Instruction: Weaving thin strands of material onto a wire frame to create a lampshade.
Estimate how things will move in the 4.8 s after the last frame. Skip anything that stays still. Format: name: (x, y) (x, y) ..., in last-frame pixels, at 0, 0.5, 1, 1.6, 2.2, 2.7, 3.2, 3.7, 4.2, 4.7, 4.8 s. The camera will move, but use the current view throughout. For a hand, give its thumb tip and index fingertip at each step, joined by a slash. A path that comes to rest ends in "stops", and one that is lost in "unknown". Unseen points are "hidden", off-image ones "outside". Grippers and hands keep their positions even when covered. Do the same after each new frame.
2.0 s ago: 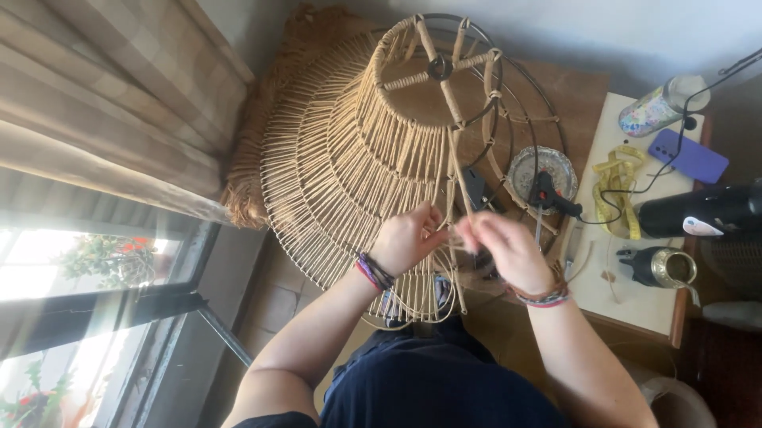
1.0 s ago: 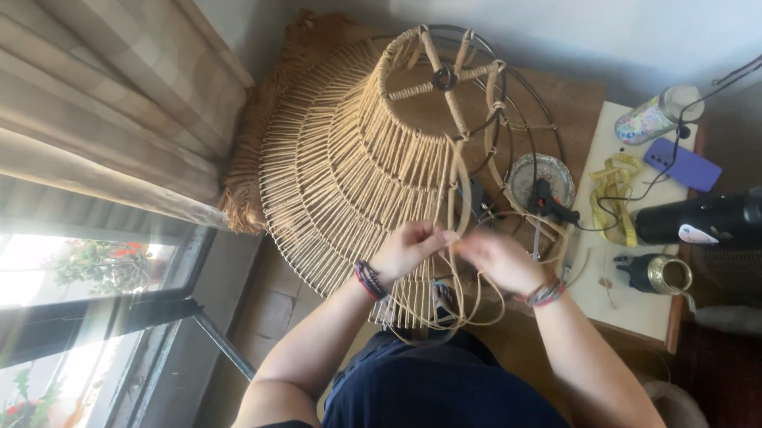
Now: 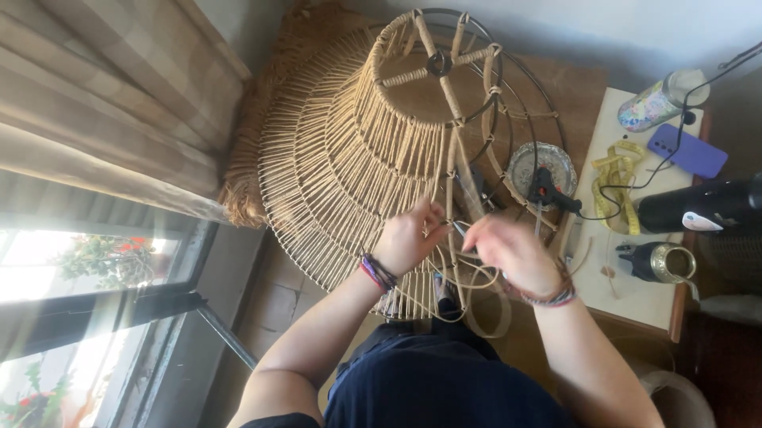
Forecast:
long tan weaving strand: (467, 271) (465, 298) (470, 303) (475, 280) (486, 267) (486, 275) (497, 253) (497, 253) (482, 272) (483, 287) (476, 292)
left hand: (447, 231)/(439, 223) (442, 230)/(435, 212) (419, 222)/(430, 208) (428, 223)/(431, 193) (451, 211)/(442, 184) (453, 199)/(456, 187) (454, 177)/(442, 152) (441, 172)/(440, 175) (450, 252)/(447, 258) (438, 227)/(449, 246) (447, 226)/(456, 247)
right hand: (487, 236)/(483, 261) (488, 252)/(472, 266) (477, 214)/(457, 196) (435, 182)/(444, 153) (433, 182)/(438, 169) (446, 181)/(443, 158) (451, 153)/(453, 137) (452, 143)/(453, 129) (476, 163)/(462, 176) (471, 292)/(478, 296) (467, 290)/(473, 295)

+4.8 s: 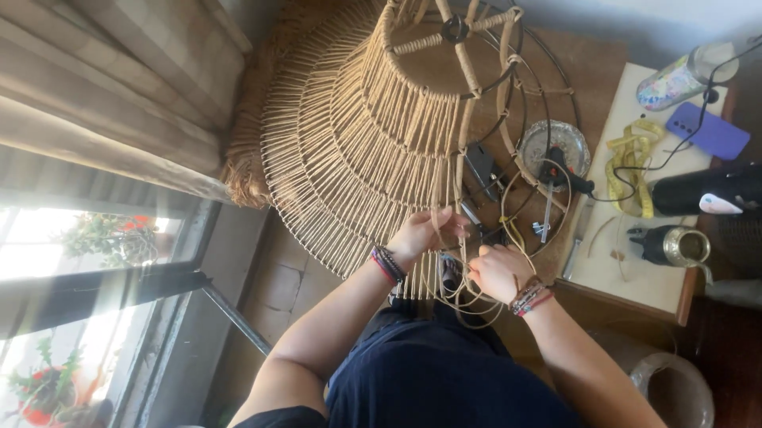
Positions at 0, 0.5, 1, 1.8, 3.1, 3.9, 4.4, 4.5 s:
long tan weaving strand: (482, 273) (495, 264) (498, 251) (466, 256) (466, 255) (473, 279) (496, 267) (496, 263)
left hand: (454, 206)/(464, 227) (448, 215)/(457, 230) (448, 221)/(448, 233) (452, 228)/(447, 229) (452, 242)/(438, 231) (428, 212)/(441, 220) (440, 216)/(454, 222) (438, 216)/(453, 220)
right hand: (473, 272)/(479, 277) (468, 278)/(466, 283) (472, 259)/(470, 264) (471, 242)/(460, 238) (483, 199)/(457, 212) (502, 298)/(503, 313) (507, 255)/(505, 253) (497, 232)/(493, 227)

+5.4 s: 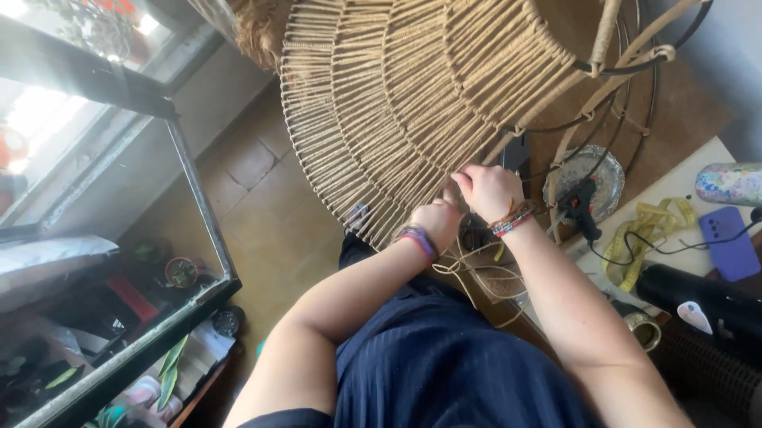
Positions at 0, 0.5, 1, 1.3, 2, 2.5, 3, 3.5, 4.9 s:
long tan weaving strand: (476, 267) (473, 250) (478, 230) (496, 235) (483, 242) (495, 232) (498, 216) (493, 238) (466, 247)
left hand: (448, 217)/(447, 190) (446, 222)/(445, 218) (457, 174)/(468, 179) (453, 182)/(465, 183) (440, 225)/(424, 239) (427, 214)/(431, 231) (424, 216)/(425, 228) (419, 214)/(424, 219) (422, 209)/(421, 223)
right hand: (456, 173)/(464, 175) (471, 177)/(464, 159) (442, 231)/(434, 235) (631, 258)/(593, 259) (453, 178)/(447, 194) (468, 271)/(456, 283) (434, 258)/(434, 235) (460, 276)/(481, 265) (523, 235)/(501, 243)

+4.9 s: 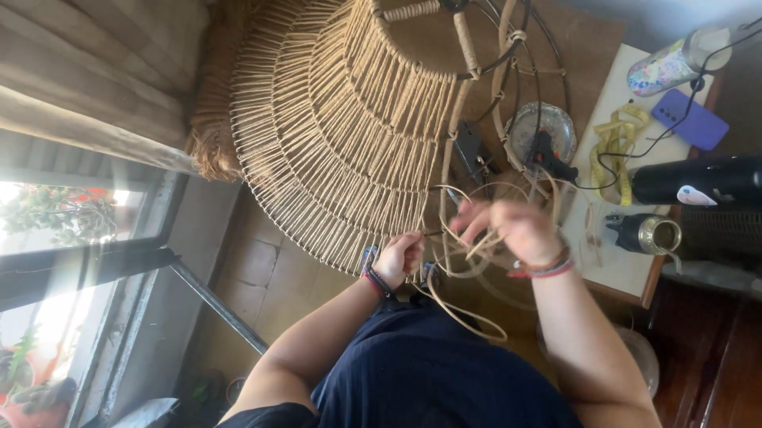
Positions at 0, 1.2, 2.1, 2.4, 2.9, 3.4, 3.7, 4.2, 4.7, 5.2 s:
long tan weaving strand: (467, 247) (469, 295) (460, 310) (460, 289) (447, 306) (428, 306) (447, 281) (464, 288) (444, 290) (423, 300)
left hand: (418, 233)/(423, 245) (448, 262)/(433, 271) (439, 257)/(445, 277) (438, 265)/(428, 271) (439, 263)/(433, 267) (434, 262)/(432, 265) (428, 253)/(425, 264) (410, 234)/(423, 242) (413, 228)/(423, 238) (429, 245)/(440, 253)
right hand: (500, 219)/(487, 233) (476, 238)/(456, 237) (467, 288)/(464, 289) (500, 229)/(493, 258) (491, 263)/(493, 283) (481, 280)/(475, 289) (462, 239)/(435, 232) (469, 313)/(479, 312) (437, 186)/(447, 183) (442, 197)/(457, 189)

